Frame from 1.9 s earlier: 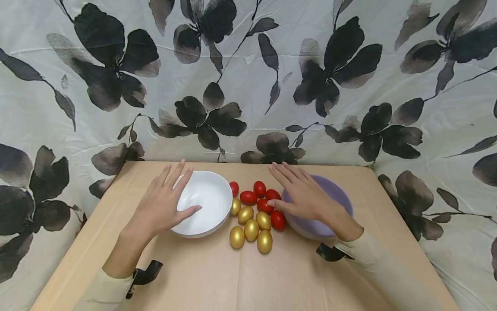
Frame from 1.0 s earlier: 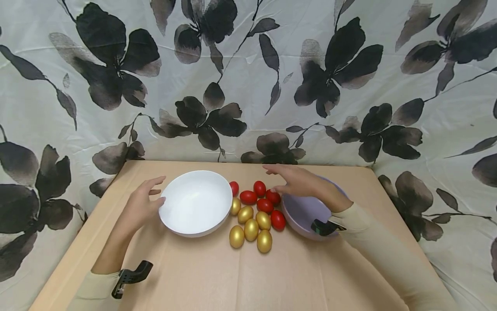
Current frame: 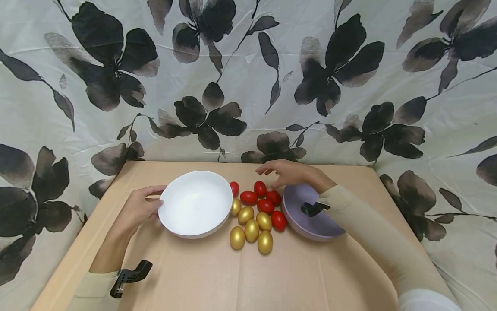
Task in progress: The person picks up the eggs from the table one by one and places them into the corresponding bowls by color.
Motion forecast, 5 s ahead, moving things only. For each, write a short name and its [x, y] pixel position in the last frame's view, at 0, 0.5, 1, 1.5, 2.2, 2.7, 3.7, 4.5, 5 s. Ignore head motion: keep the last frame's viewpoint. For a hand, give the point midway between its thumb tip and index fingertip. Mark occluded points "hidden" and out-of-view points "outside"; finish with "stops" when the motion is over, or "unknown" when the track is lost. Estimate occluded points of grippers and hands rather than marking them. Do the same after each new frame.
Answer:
red plastic egg: [260, 188] [260, 188] [260, 188] [260, 188] [259, 189] [258, 188] [260, 179] stops
right hand: [261, 180] [256, 181] [255, 183] [256, 186] [257, 189] [255, 191] [256, 182] [256, 177] [254, 178]

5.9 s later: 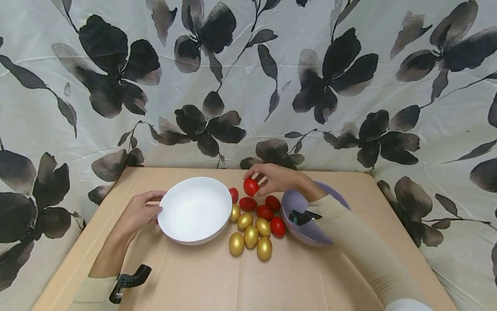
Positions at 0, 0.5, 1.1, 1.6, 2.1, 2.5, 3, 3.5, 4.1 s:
red plastic egg: [251, 187] [245, 190] [234, 196] [228, 198] [222, 200] [217, 203] [211, 206] [207, 210] [205, 214]
right hand: [248, 188] [241, 193] [231, 198] [224, 200] [218, 203] [213, 205] [207, 209] [203, 213] [200, 217]

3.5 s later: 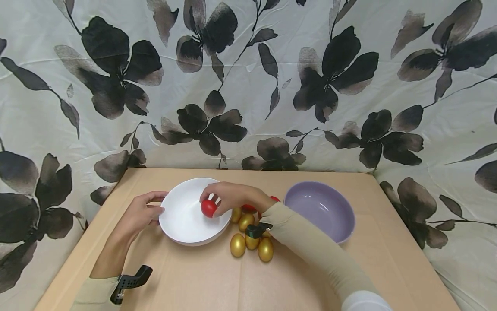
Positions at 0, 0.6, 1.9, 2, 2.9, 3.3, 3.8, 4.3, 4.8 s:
right hand: [205, 212] [202, 216] [209, 203] [212, 200] [230, 186] [234, 186] [235, 187] [233, 190] [229, 194]

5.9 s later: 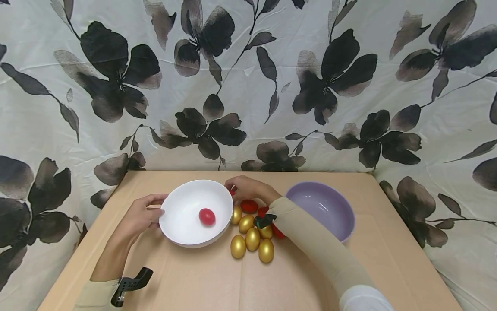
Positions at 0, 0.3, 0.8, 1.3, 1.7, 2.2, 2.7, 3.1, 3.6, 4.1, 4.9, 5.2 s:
red plastic egg: [233, 193] [234, 193] [235, 194] [236, 194] [236, 192] [237, 189] [236, 186] [232, 186] [224, 190] [217, 199] [212, 210] [211, 212]
right hand: [225, 199] [227, 199] [231, 197] [233, 197] [234, 194] [235, 191] [234, 187] [229, 188] [221, 193] [215, 203] [210, 213] [211, 215]

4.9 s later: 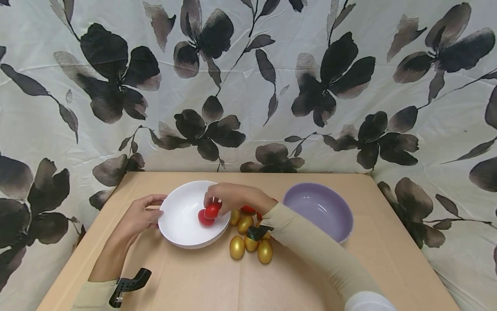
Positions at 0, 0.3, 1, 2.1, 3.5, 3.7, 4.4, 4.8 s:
right hand: [210, 214] [210, 216] [213, 217] [228, 202] [245, 203] [245, 203] stops

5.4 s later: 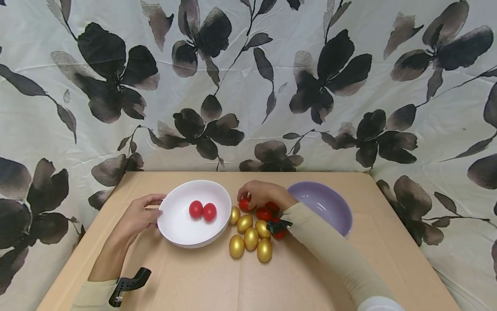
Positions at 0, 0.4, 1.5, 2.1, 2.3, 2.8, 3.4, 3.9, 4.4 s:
red plastic egg: [245, 204] [245, 203] [243, 195] [240, 193] [239, 192] [233, 192] [227, 195] [222, 198] [217, 203]
right hand: [242, 207] [241, 206] [238, 198] [235, 195] [233, 195] [228, 195] [222, 198] [217, 202] [212, 206]

